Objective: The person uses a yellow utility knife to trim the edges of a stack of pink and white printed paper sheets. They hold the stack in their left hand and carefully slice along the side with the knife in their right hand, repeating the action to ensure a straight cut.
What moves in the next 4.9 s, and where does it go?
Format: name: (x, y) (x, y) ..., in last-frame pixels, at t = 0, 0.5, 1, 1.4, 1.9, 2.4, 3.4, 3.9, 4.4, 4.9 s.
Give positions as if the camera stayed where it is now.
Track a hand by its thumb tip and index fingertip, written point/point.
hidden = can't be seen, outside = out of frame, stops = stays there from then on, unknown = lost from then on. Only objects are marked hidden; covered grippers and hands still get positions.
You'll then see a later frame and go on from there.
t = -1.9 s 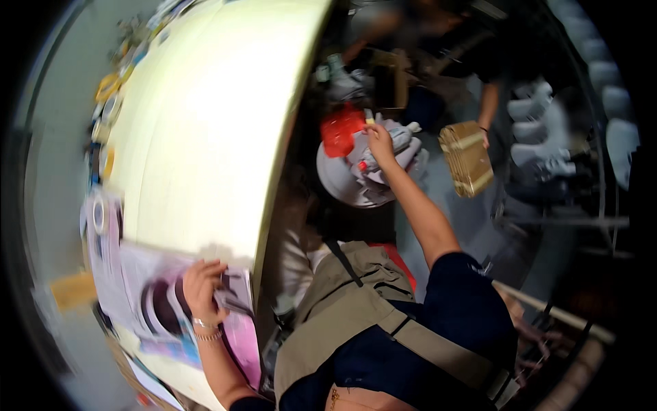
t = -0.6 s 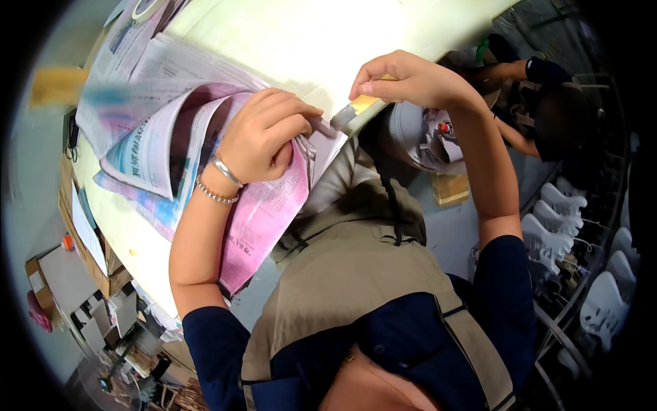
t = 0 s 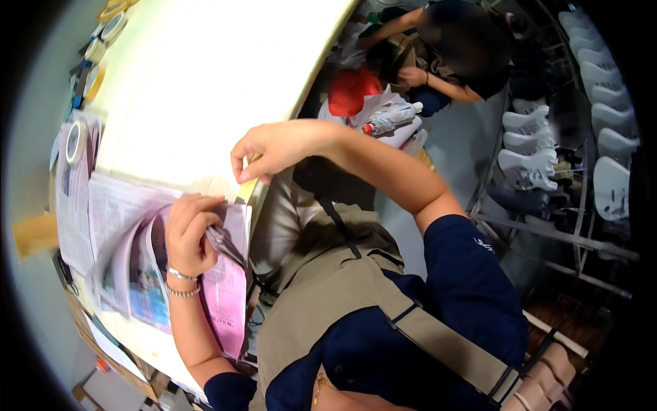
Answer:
yellow utility knife: (247, 188) (245, 191) (247, 200) (247, 205) (247, 205) (257, 199) (252, 217) (251, 279) (258, 348) (294, 186)
stack of pink and white newspaper sheets: (185, 262) (180, 264) (181, 265) (181, 265) (181, 264) (184, 284) (187, 281) (201, 287) (203, 277) (186, 278)
left hand: (206, 234)/(212, 224) (209, 237)/(208, 227) (211, 238)/(208, 227) (212, 240)/(209, 228) (209, 236)/(211, 223) (220, 228)/(211, 220) (205, 223)/(212, 213) (179, 209)/(191, 212) (188, 184)/(186, 188) (220, 225)/(210, 215)
right hand: (241, 182)/(243, 184) (243, 186)/(243, 187) (243, 195)/(246, 196) (245, 197)/(246, 198) (245, 196)/(247, 197) (255, 190)/(256, 190) (244, 211)/(251, 208) (248, 274)/(253, 271) (257, 344)/(260, 339) (304, 181)/(301, 178)

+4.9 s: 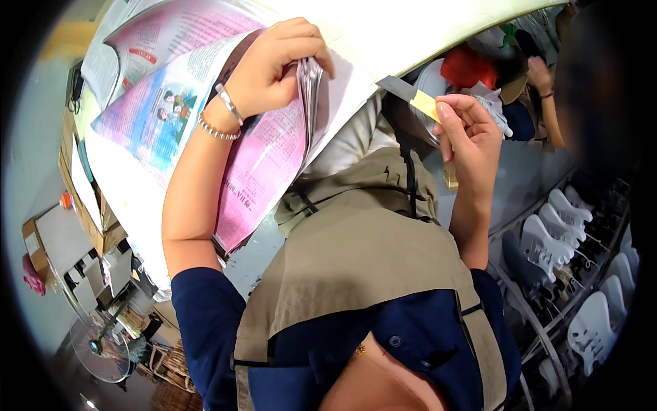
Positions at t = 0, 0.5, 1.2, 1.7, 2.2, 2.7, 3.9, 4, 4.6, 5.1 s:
yellow utility knife: (424, 104) (411, 102) (404, 105) (391, 103) (429, 84) (403, 67) (362, 90) (352, 96) (334, 105) (338, 148)
stack of pink and white newspaper sheets: (236, 123) (246, 114) (244, 109) (259, 100) (237, 102) (237, 104) (243, 108) (248, 110) (244, 111) (236, 129)
left hand: (331, 84)/(315, 71) (300, 79)/(308, 75) (296, 74)/(304, 80) (309, 95)/(299, 84) (301, 81)/(314, 82) (304, 81)/(323, 80) (292, 87)/(311, 78) (293, 90)/(306, 78) (310, 92)/(295, 70) (321, 67)/(302, 59)
right hand: (439, 106)/(434, 101) (427, 102)/(423, 98) (415, 110)/(413, 102) (406, 106)/(402, 99) (442, 86)/(434, 83) (410, 53)/(405, 58) (363, 78)/(360, 84) (356, 86)/(352, 89) (338, 101)/(333, 100) (346, 142)/(338, 144)

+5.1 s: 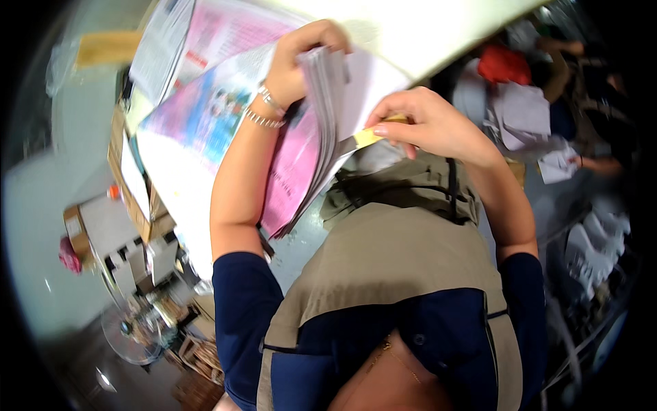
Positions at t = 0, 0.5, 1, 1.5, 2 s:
yellow utility knife: (370, 136) (305, 209) (433, 136) (417, 96) (417, 97)
stack of pink and white newspaper sheets: (277, 118) (281, 130) (280, 115) (285, 100) (282, 97)
left hand: (347, 63)/(331, 57) (316, 23)/(314, 35) (336, 69)/(362, 55) (326, 79)/(341, 77) (347, 95)/(334, 85)
right hand: (376, 129)/(370, 132) (312, 209)/(310, 208) (445, 139)/(436, 129) (434, 100)/(427, 88) (434, 102)/(427, 91)

